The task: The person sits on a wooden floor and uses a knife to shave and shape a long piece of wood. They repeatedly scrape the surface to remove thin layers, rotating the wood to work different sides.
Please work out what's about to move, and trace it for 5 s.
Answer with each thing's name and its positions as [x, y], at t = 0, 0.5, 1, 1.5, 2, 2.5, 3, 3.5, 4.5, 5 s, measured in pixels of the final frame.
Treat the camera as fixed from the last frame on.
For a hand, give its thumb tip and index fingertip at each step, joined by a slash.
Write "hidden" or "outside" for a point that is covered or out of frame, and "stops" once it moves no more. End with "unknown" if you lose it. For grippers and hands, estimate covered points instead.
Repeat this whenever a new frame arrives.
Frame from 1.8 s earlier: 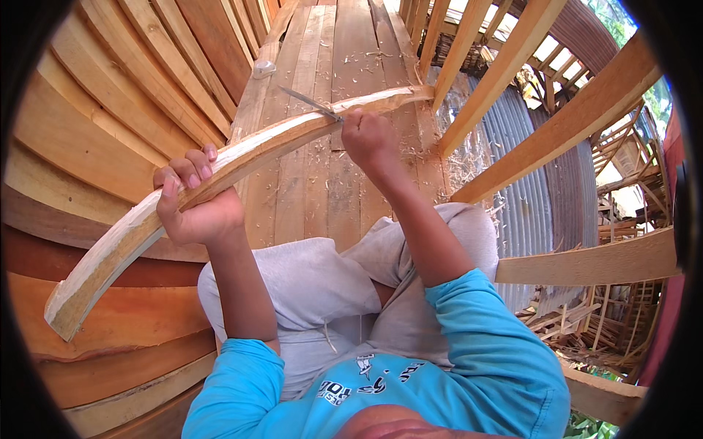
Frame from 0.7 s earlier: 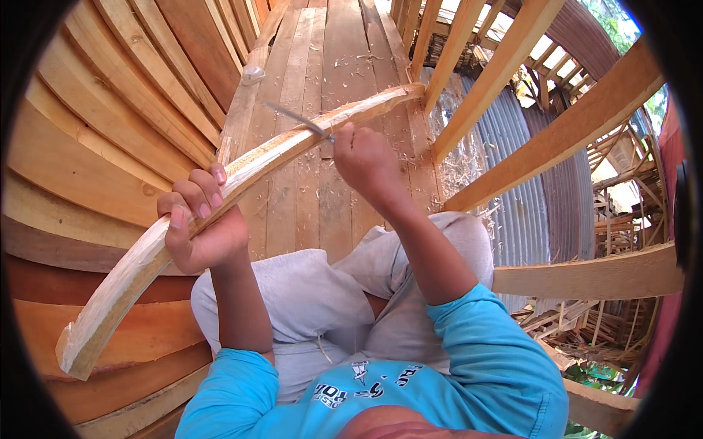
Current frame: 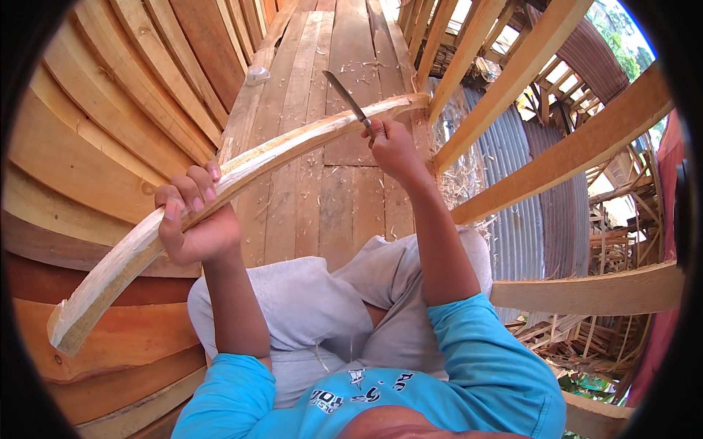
long pale wooden stick: [253, 164] [251, 164] [253, 165] [250, 165] [235, 167] [256, 155] [265, 148] [266, 151] [276, 151] [255, 166]
dark-handled knife: [361, 116] [342, 116] [336, 119] [345, 131] [402, 112] [466, 121] [495, 104] [412, 100] [418, 111] [377, 120]
left hand: [170, 208]/[180, 213] [169, 206]/[177, 212] [169, 209]/[179, 217] [169, 210]/[179, 216] [165, 207]/[173, 211] [165, 198]/[174, 205] [163, 196]/[171, 204] [166, 199]/[173, 208] [173, 225]/[176, 225] [132, 261]/[137, 249]
right hand: [371, 121]/[368, 138] [339, 122]/[353, 158] [337, 123]/[351, 161] [345, 120]/[366, 154] [401, 89]/[415, 136] [458, 122]/[472, 148] [505, 105]/[485, 114] [403, 114]/[407, 112] [411, 131]/[409, 144] [390, 119]/[388, 143]

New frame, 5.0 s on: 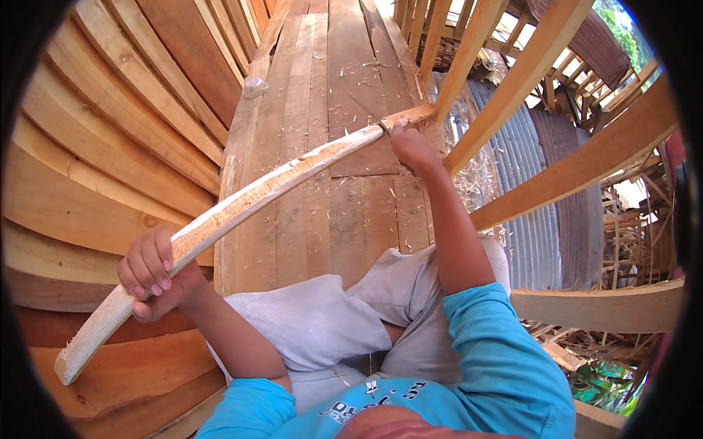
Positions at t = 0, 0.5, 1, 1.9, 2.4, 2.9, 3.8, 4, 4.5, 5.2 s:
long pale wooden stick: [255, 196] [238, 186] [230, 189] [243, 185] [247, 197] [224, 200] [226, 202] [233, 198] [250, 189] [228, 212]
dark-handled knife: [383, 126] [359, 131] [307, 151] [380, 122] [393, 118] [376, 128] [347, 136] [354, 135] [410, 117] [384, 127]
left hand: [138, 310]/[142, 296] [138, 253]/[145, 249] [141, 242]/[150, 244] [139, 252]/[144, 252] [146, 265]/[149, 261] [134, 263]/[138, 258] [130, 271]/[151, 262] [133, 273]/[149, 267] [131, 278]/[148, 270] [137, 294]/[139, 257]
right hand: [397, 124]/[397, 150] [370, 137]/[375, 148] [329, 145]/[335, 169] [401, 125]/[402, 143] [395, 116]/[397, 144] [374, 120]/[380, 144] [366, 131]/[365, 157] [371, 134]/[372, 158] [421, 131]/[420, 145] [395, 132]/[398, 149]

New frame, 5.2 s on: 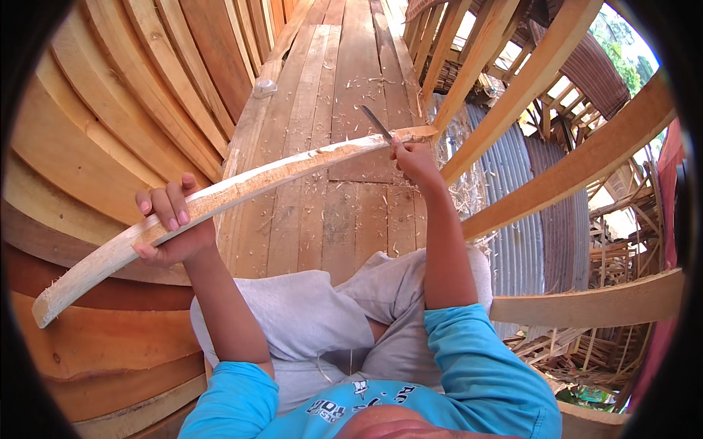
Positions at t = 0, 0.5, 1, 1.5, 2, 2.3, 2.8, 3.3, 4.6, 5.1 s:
long pale wooden stick: [244, 185] [252, 188] [257, 183] [254, 181] [253, 180] [256, 177] [255, 170] [242, 167] [250, 192] [237, 204]
dark-handled knife: [389, 137] [398, 134] [361, 139] [374, 140] [371, 138] [354, 139] [350, 137] [327, 146] [333, 155] [342, 151]
left hand: [141, 248]/[150, 214] [153, 256]/[162, 230] [145, 246]/[159, 226] [138, 237]/[156, 216] [136, 235]/[156, 216] [135, 227]/[155, 212] [135, 209]/[151, 202] [136, 203]/[147, 201] [177, 228]/[178, 226] [191, 239]/[184, 230]
right hand: [398, 143]/[398, 159] [398, 139]/[404, 153] [378, 141]/[382, 161] [380, 143]/[382, 164] [378, 142]/[379, 164] [365, 143]/[366, 165] [358, 146]/[357, 165] [331, 156]/[340, 171] [352, 151]/[356, 183] [361, 149]/[362, 167]

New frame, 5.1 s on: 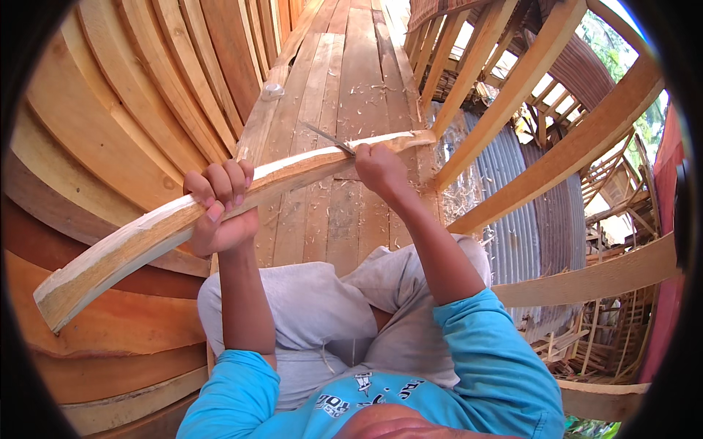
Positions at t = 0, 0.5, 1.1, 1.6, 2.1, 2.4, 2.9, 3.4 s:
long pale wooden stick: [259, 181] [236, 195] [273, 163] [257, 169] [234, 175] [231, 173] [226, 178] [223, 177]
dark-handled knife: [345, 148] [347, 152] [349, 156] [333, 153] [323, 147] [337, 143] [341, 139] [360, 141]
left hand: [215, 209]/[206, 205] [234, 219]/[218, 208] [192, 188]/[188, 190] [195, 191]/[189, 192] [199, 190]/[194, 187] [206, 186]/[199, 182] [212, 186]/[204, 180] [213, 187]/[204, 179]
right hand: [362, 146]/[363, 164] [431, 178]/[435, 183] [361, 150]/[366, 174] [356, 147]/[360, 161] [344, 143]/[353, 154] [350, 138]/[361, 147] [343, 134]/[352, 147] [365, 140]/[373, 146]

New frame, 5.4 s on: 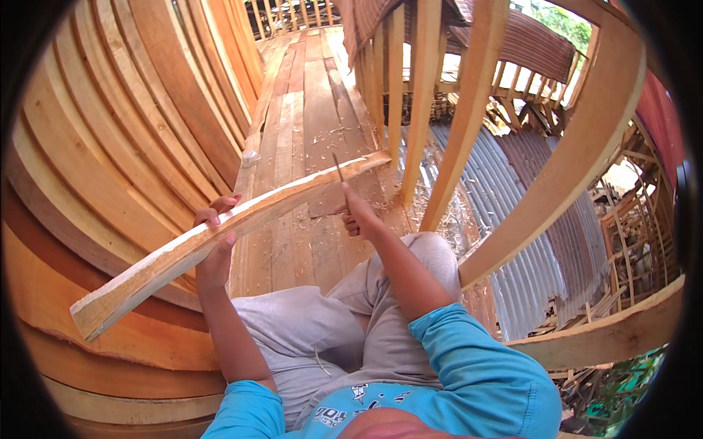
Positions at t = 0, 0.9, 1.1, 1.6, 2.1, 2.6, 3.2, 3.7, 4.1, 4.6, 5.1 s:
long pale wooden stick: [253, 213] [266, 224] [266, 242] [271, 230] [303, 221] [327, 212] [313, 198] [329, 194] [325, 202] [315, 191] [327, 188]
dark-handled knife: [343, 184] [339, 171] [335, 180] [336, 159] [341, 183] [353, 181] [347, 175] [350, 169] [344, 184] [348, 190] [364, 194]
left hand: [239, 233]/[222, 222] [266, 238]/[257, 225] [271, 253]/[262, 241] [288, 261]/[281, 218] [283, 218]/[306, 227] [298, 239]/[317, 247] [290, 230]/[304, 239] [301, 223]/[319, 229] [291, 233]/[316, 241] [279, 224]/[307, 230] [312, 225]/[326, 222]
right hand: [347, 183]/[338, 212] [329, 172]/[336, 199] [320, 187]/[327, 202] [322, 164]/[331, 182] [336, 163]/[340, 173] [356, 158]/[344, 167] [355, 173]/[344, 192] [347, 180]/[339, 192] [341, 187]/[337, 198] [349, 194]/[348, 209] [362, 194]/[364, 206]

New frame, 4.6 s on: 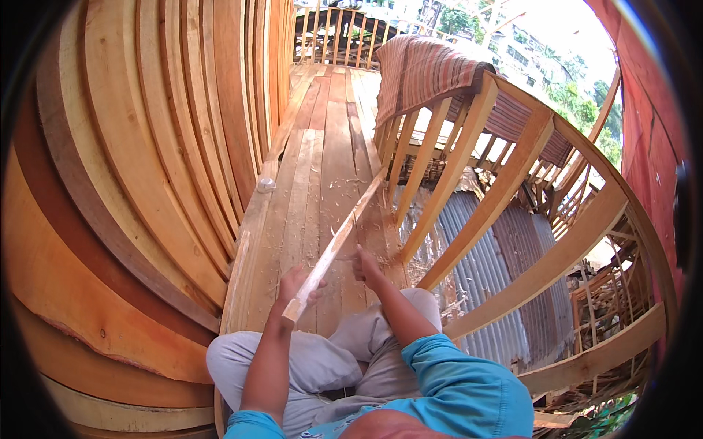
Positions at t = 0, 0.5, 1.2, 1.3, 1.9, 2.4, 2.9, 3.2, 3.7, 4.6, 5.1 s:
long pale wooden stick: [337, 241] [348, 240] [348, 225] [345, 225] [338, 224] [329, 241] [332, 249] [333, 249] [339, 251] [332, 247] [323, 252]
dark-handled knife: [357, 244] [368, 249] [369, 256] [369, 258] [352, 273] [364, 247] [354, 222] [356, 225] [359, 229] [349, 228] [346, 232]
left hand: [299, 263]/[323, 273] [331, 271]/[339, 269] [319, 270]/[331, 265] [316, 269]/[329, 267] [287, 261]/[319, 260] [299, 263]/[322, 267] [308, 271]/[326, 273] [312, 278]/[329, 277] [317, 284]/[327, 282] [313, 288]/[320, 284] [303, 278]/[316, 277]
right hand: [358, 248]/[354, 260] [366, 249]/[367, 260] [366, 253]/[368, 263] [367, 256]/[369, 265] [349, 269]/[349, 282] [365, 249]/[356, 255] [350, 228]/[350, 239] [347, 231]/[352, 241] [348, 234]/[352, 242] [344, 234]/[346, 241] [344, 239]/[343, 243]

